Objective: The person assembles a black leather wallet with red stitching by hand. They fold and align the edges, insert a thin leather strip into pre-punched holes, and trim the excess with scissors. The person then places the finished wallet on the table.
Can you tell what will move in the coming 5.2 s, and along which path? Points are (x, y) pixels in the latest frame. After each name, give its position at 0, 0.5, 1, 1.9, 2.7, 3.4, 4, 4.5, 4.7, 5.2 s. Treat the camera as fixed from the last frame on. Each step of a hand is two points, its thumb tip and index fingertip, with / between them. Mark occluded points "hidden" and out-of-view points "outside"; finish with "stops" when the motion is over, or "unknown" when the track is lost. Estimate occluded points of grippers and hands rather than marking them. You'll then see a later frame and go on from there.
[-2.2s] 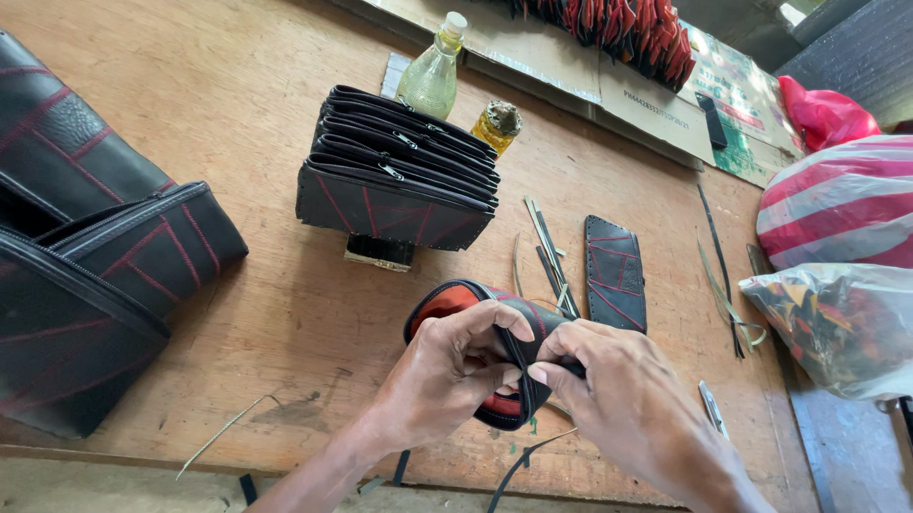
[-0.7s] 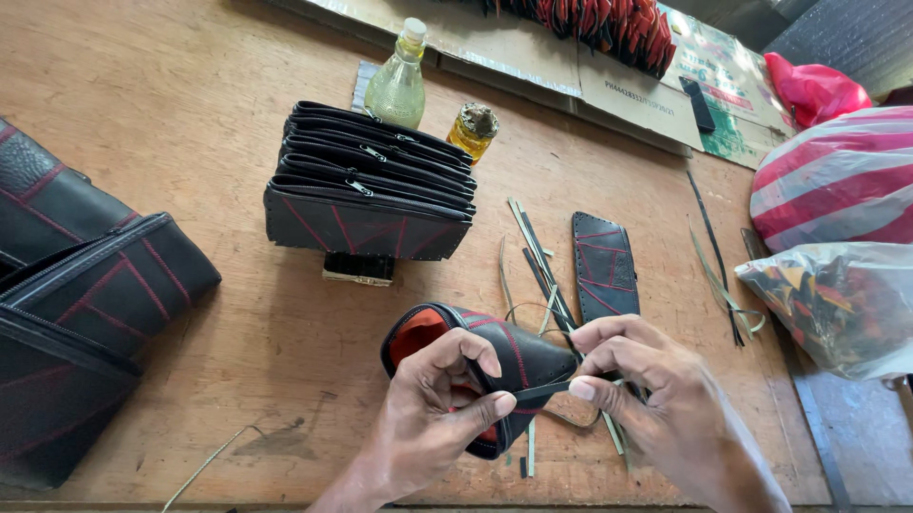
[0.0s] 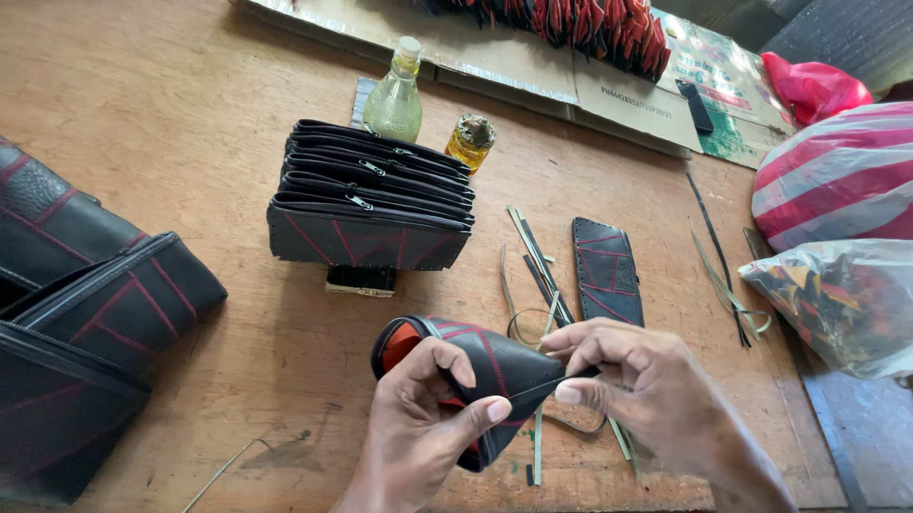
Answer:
black leather wallet with red stitching and orange lining: (478, 378) (474, 381) (468, 382) (428, 401) (413, 381) (369, 353) (376, 325) (367, 334) stops
thin black leather strip: (549, 388) (546, 382) (539, 384) (495, 421) (487, 397) (479, 463) (477, 462) (482, 465) (480, 465) (474, 464)
left hand: (503, 402)/(466, 383) (488, 400)/(448, 387) (476, 405)/(437, 395) (460, 415)/(403, 359) (434, 417)/(361, 304) (421, 444)/(455, 305) (410, 415)/(434, 344) (426, 425)/(427, 339) (415, 424)/(435, 327) (428, 425)/(430, 387)
right hand: (564, 389)/(570, 383) (573, 378)/(579, 377) (562, 374)/(565, 372) (512, 415)/(517, 409) (511, 383)/(517, 383) (460, 394)/(452, 370) (473, 387)/(429, 366) (441, 396)/(429, 384) (445, 402)/(432, 390) (447, 402)/(434, 403)

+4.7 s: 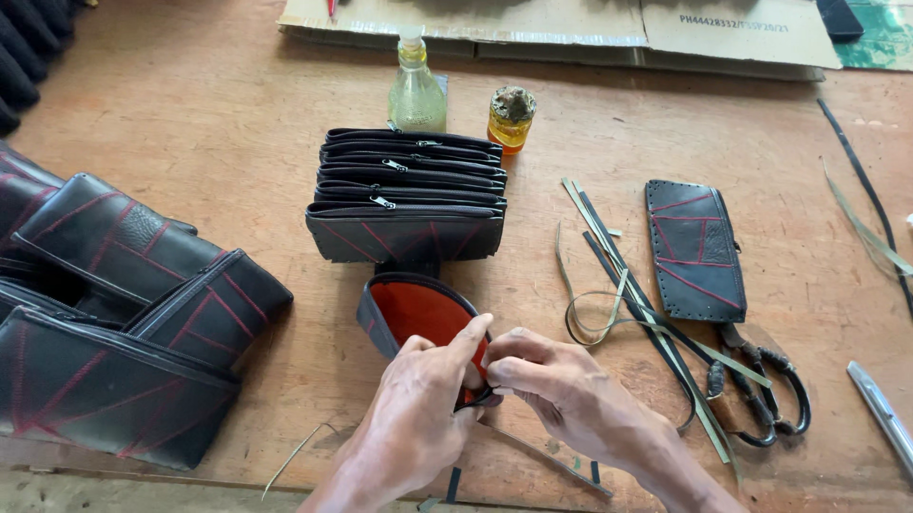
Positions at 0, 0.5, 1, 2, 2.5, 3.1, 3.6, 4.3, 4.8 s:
black leather wallet with red stitching and orange lining: (418, 325) (417, 319) (416, 319) (418, 363) (486, 380) (527, 385) (541, 382) (549, 385) (532, 379)
thin black leather strip: (539, 456) (534, 455) (532, 453) (492, 392) (460, 471) (546, 430) (531, 477) (541, 486) (523, 478)
left hand: (473, 412)/(487, 316) (484, 414)/(486, 376) (480, 414)/(480, 374) (353, 390)/(369, 351) (438, 477)/(428, 384) (513, 470)/(503, 412) (536, 492)/(533, 434) (541, 508)/(539, 440) (480, 497)/(517, 444)
right hand: (503, 391)/(486, 379) (506, 390)/(488, 392) (499, 386)/(488, 383) (455, 421)/(469, 357) (476, 436)/(469, 415) (562, 478)/(562, 422) (548, 489)/(566, 463) (573, 482)/(601, 480) (550, 467)/(577, 470)

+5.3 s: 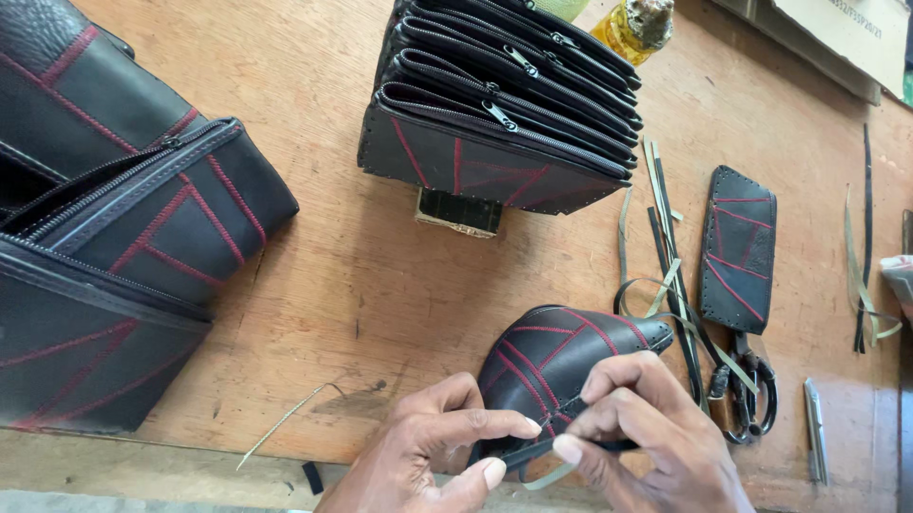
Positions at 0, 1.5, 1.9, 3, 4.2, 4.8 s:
thin black leather strip: (535, 450) (551, 423) (564, 404) (558, 394) (596, 349) (609, 342)
left hand: (488, 476)/(523, 429) (514, 441)/(515, 357) (507, 435)/(527, 347) (522, 410)/(512, 336) (543, 375)/(547, 302) (567, 354)/(571, 303)
right hand: (559, 444)/(585, 435) (576, 415)/(606, 395) (595, 394)/(609, 377) (574, 391)/(597, 371) (615, 340)/(638, 330) (625, 345)/(643, 329)

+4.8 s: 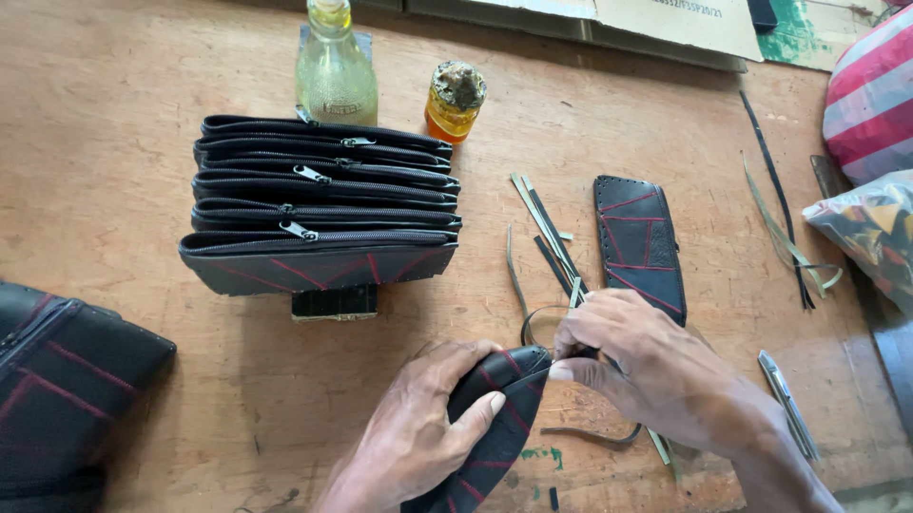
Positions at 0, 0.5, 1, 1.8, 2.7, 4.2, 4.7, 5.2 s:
black leather wallet with red stitching and orange lining: (492, 420) (493, 424) (491, 422) (473, 423) (470, 428) (451, 439) (424, 486) (425, 500)
thin black leather strip: (539, 378) (542, 365) (541, 363) (531, 380) (483, 508) (460, 504) outside outside
left hand: (500, 401)/(498, 347) (501, 399)/(511, 352) (496, 400)/(503, 355) outside/(439, 351) (486, 483)/(511, 434) outside/(499, 440) outside/(477, 488) outside/(467, 419)
right hand: (555, 377)/(568, 356) (560, 351)/(575, 336) (559, 349)/(573, 335) (557, 369)/(554, 361) outside/(523, 505) (497, 506)/outside outside outside/(475, 478)

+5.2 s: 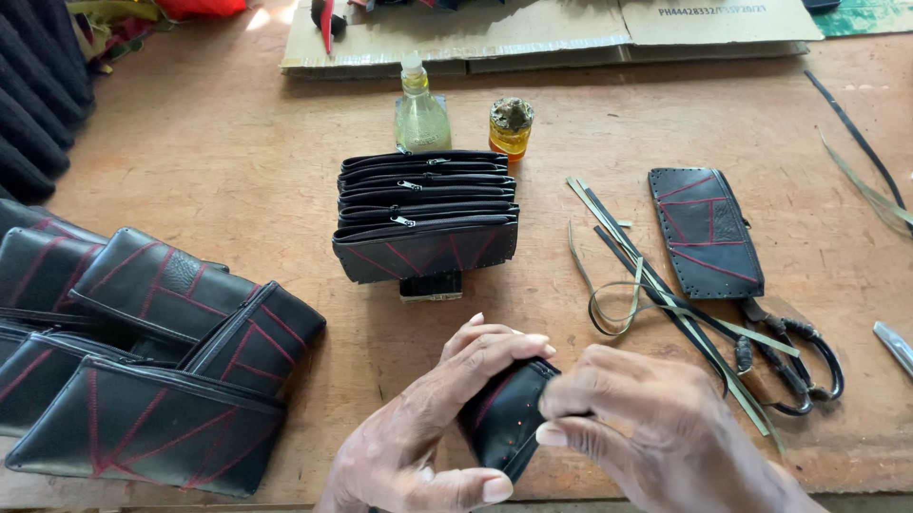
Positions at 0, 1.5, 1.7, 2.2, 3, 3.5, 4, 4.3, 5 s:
black leather wallet with red stitching and orange lining: (508, 413) (495, 426) (500, 439) (502, 436) (490, 435) (486, 436) (482, 429) stops
thin black leather strip: (525, 453) (517, 482) (522, 481) (528, 465) (524, 440) (517, 439) (512, 432) (510, 426) (506, 425)
left hand: (503, 498)/(536, 348) (503, 503)/(505, 402) outside/(503, 408) (505, 504)/(501, 413) (503, 496)/(472, 399) (490, 501)/(467, 394) (485, 484)/(462, 389) (491, 484)/(466, 384) (485, 483)/(458, 389)
right hand: (549, 441)/(552, 411) (551, 474)/(576, 455) (551, 472)/(591, 439) (550, 446)/(576, 408) (552, 409)/(565, 383) (540, 398)/(554, 370) (532, 393)/(543, 359) (529, 386)/(540, 355) (521, 385)/(520, 349)

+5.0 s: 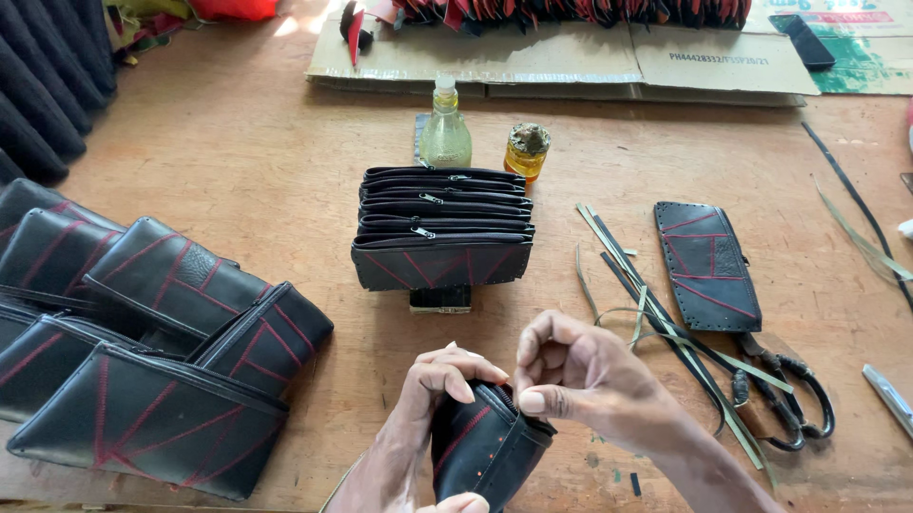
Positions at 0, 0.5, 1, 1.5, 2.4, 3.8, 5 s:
black leather wallet with red stitching and orange lining: (488, 442) (481, 449) (499, 395) (526, 374) (576, 375) (584, 366) (535, 381)
thin black leather strip: (509, 442) (481, 386) (533, 426) (558, 398) (614, 417) (623, 395) (564, 404)
large black-handled scissors: (773, 385) (773, 385) (773, 385) (773, 385) (731, 407) (601, 478) (611, 499)
left hand: (488, 498)/(463, 402) (483, 427)/(462, 354) (506, 428)/(476, 328) (559, 411)/(531, 338) (583, 436)/(575, 401) (579, 415)/(597, 381) (513, 458)/(539, 383)
right hand: (525, 402)/(524, 367) (506, 390)/(507, 354) (574, 378)/(527, 370) (593, 370)/(558, 344) (726, 433)/(758, 399) (658, 454)/(657, 438) outside/(664, 495)

